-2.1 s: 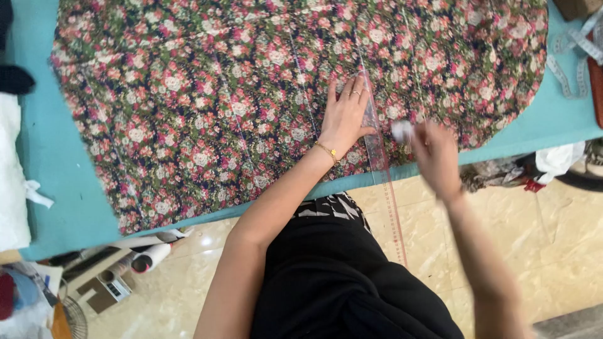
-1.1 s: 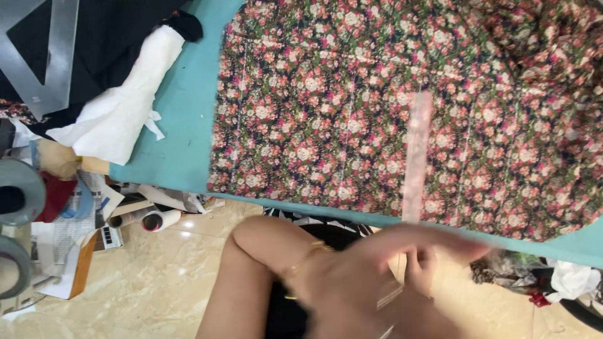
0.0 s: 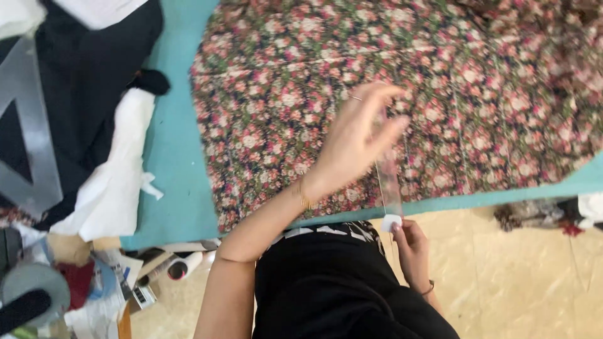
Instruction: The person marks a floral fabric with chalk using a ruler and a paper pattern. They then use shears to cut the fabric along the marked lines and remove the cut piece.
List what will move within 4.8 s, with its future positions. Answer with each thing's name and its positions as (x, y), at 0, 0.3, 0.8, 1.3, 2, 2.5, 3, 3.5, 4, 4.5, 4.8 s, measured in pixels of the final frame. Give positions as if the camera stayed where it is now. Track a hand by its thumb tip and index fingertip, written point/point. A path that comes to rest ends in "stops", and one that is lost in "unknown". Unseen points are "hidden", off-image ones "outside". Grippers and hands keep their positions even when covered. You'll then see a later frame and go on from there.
long clear ruler with red edge: (392, 207) (382, 185) (386, 178) (385, 171) (392, 176) (393, 180) (393, 183) (395, 184) (396, 185) (390, 191) (388, 191)
white tailor's chalk: (391, 223) (381, 212) (386, 216) (387, 211) (396, 216) (398, 220) (400, 224) (401, 221) (402, 224) (416, 148) (382, 62)
left hand: (403, 122)/(399, 93) (375, 119)/(368, 84) (379, 107)/(377, 77) (376, 113)/(373, 79) (381, 109)/(378, 78) (380, 114)/(379, 83) (381, 117)/(380, 90) (382, 117)/(382, 85) (384, 118)/(383, 86) (382, 129)/(377, 84) (383, 126)/(377, 82)
right hand: (397, 226)/(394, 224) (386, 216)/(384, 215) (388, 220)/(385, 220) (390, 214)/(389, 214) (400, 219)/(397, 221) (402, 222)/(399, 224) (404, 227)/(400, 227) (405, 224)/(402, 224) (406, 225)/(402, 226) (420, 151)/(420, 150) (394, 63)/(396, 60)

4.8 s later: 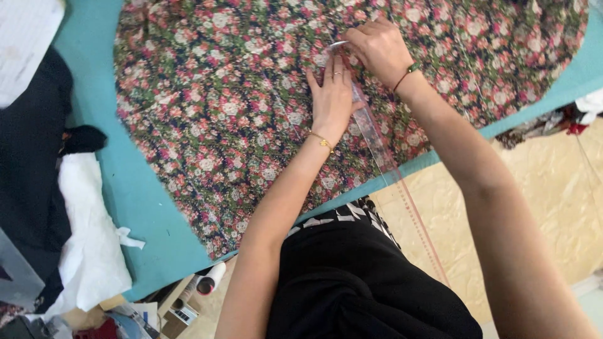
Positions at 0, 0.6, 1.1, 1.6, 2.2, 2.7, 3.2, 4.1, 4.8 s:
long clear ruler with red edge: (388, 169) (382, 157) (381, 148) (387, 146) (338, 79) (184, 192) (285, 184) (320, 170) (256, 209)
white tailor's chalk: (337, 44) (332, 43) (399, 119) (408, 192) (381, 141) (349, 166) (339, 165) (334, 162) (327, 166)
left hand: (362, 106)/(341, 64) (360, 104)/(339, 54) (360, 104)/(339, 51) (369, 97)/(343, 44) (337, 119)/(341, 106) (203, 201)/(212, 197) (294, 212)/(299, 213) (325, 200)/(325, 201) (266, 230)/(264, 231)
right hand: (350, 41)/(351, 37) (342, 37)/(338, 35) (404, 120)/(407, 121) (413, 194)/(406, 194) (388, 140)/(379, 134) (353, 160)/(347, 165) (343, 162)/(340, 163) (339, 158)/(335, 161) (331, 164)/(328, 164)

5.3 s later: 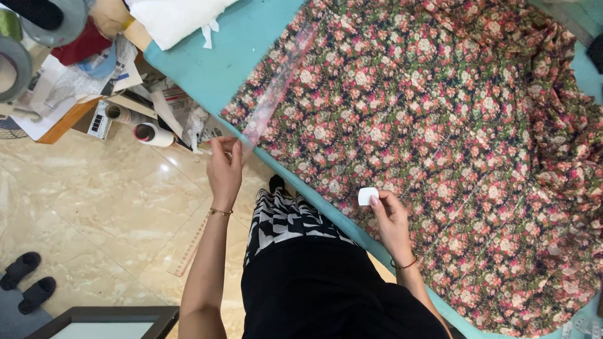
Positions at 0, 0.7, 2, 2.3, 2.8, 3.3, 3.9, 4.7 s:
long clear ruler with red edge: (245, 146) (251, 127) (246, 122) (249, 121) (262, 127) (266, 125) (274, 121) (367, 103)
white tailor's chalk: (367, 196) (313, 108) (293, 47) (293, 43) (332, 29) (322, 96) (309, 178) (335, 207)
left hand: (238, 142)/(230, 141) (240, 128)/(233, 122) (234, 126)/(222, 116) (283, 85)/(286, 70) (305, 67)/(323, 42) (304, 72)/(326, 42) (319, 81)/(308, 55) outside
right hand: (374, 199)/(369, 197) (318, 109)/(316, 106) (296, 45)/(300, 45) (297, 40)/(301, 42) (336, 29)/(342, 31) (358, 56)/(358, 52) (314, 179)/(316, 186) (342, 212)/(337, 210)

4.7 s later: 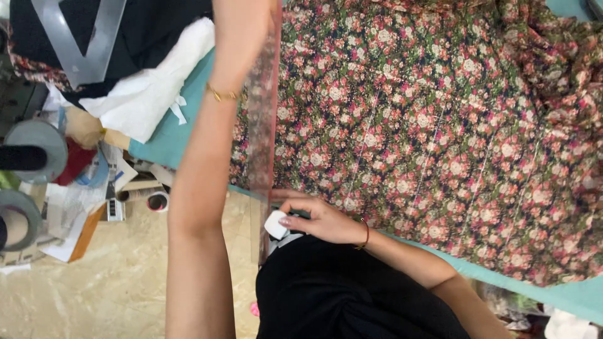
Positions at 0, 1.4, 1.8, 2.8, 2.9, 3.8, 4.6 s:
long clear ruler with red edge: (264, 118) (330, 115) (332, 119) (315, 118) (314, 116) (326, 118) (306, 111)
white tailor's chalk: (277, 224) (472, 111) (444, 129) (430, 135) (429, 136) (307, 92) (317, 98)
left hand: outside (233, 91)/(236, 89) (235, 93)/(231, 87) (233, 88)/(225, 81) (234, 86)/(226, 79) (247, 78)/(240, 75) (223, 71)/(215, 68)
right hand: (282, 227)/(282, 226) (474, 116)/(468, 117) (451, 131)/(453, 128) (437, 137)/(442, 137) (433, 139)/(439, 138) (311, 98)/(313, 95) (320, 99)/(325, 100)

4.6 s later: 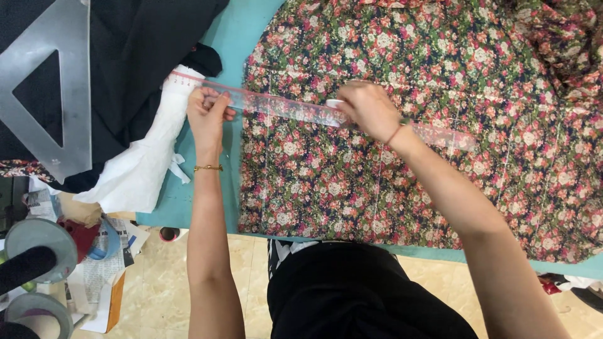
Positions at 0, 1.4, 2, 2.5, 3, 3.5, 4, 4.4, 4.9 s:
long clear ruler with red edge: (322, 115) (307, 172) (192, 136) (256, 165) (253, 163) (253, 166) (254, 168) (258, 165) (257, 164)
white tailor's chalk: (334, 103) (383, 217) (310, 168) (283, 82) (281, 73) (283, 72) (283, 70) (276, 114) (280, 70)
left hand: (226, 95)/(217, 94) (203, 136)/(207, 130) (196, 155)/(189, 134) (257, 158)/(247, 135) stops
right hand: (338, 103)/(344, 102) (393, 223)/(396, 215) (315, 174)/(314, 176) (282, 83)/(283, 68) (280, 73)/(283, 59) (282, 72)/(284, 58) (283, 70)/(286, 57) (276, 116)/(278, 106) (282, 73)/(284, 60)

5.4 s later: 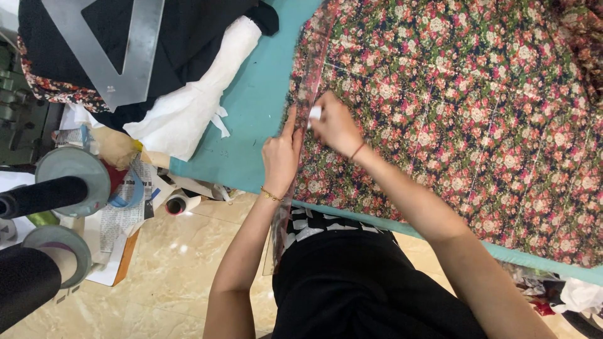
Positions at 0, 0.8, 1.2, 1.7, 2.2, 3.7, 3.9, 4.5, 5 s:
long clear ruler with red edge: (297, 137) (294, 148) (294, 148) (283, 150) (287, 143) (287, 140) (286, 140) (284, 138) (280, 150)
white tailor's chalk: (315, 115) (319, 110) (307, 148) (318, 197) (344, 171) (327, 51) (327, 53) (299, 151) (304, 112)
left hand: (299, 130)/(292, 106) (294, 148)/(290, 124) (295, 147)/(289, 123) (286, 147)/(279, 125) (287, 138)/(280, 116) (291, 131)/(285, 108) (290, 131)/(284, 108) (287, 131)/(280, 108) (282, 146)/(274, 123)
right hand: (312, 118)/(318, 109) (316, 113)/(322, 103) (306, 155)/(310, 144) (323, 200)/(313, 184) (351, 169)/(344, 164) (328, 48)/(334, 39) (328, 50)/(333, 42) (298, 150)/(299, 146) (302, 113)/(307, 104)

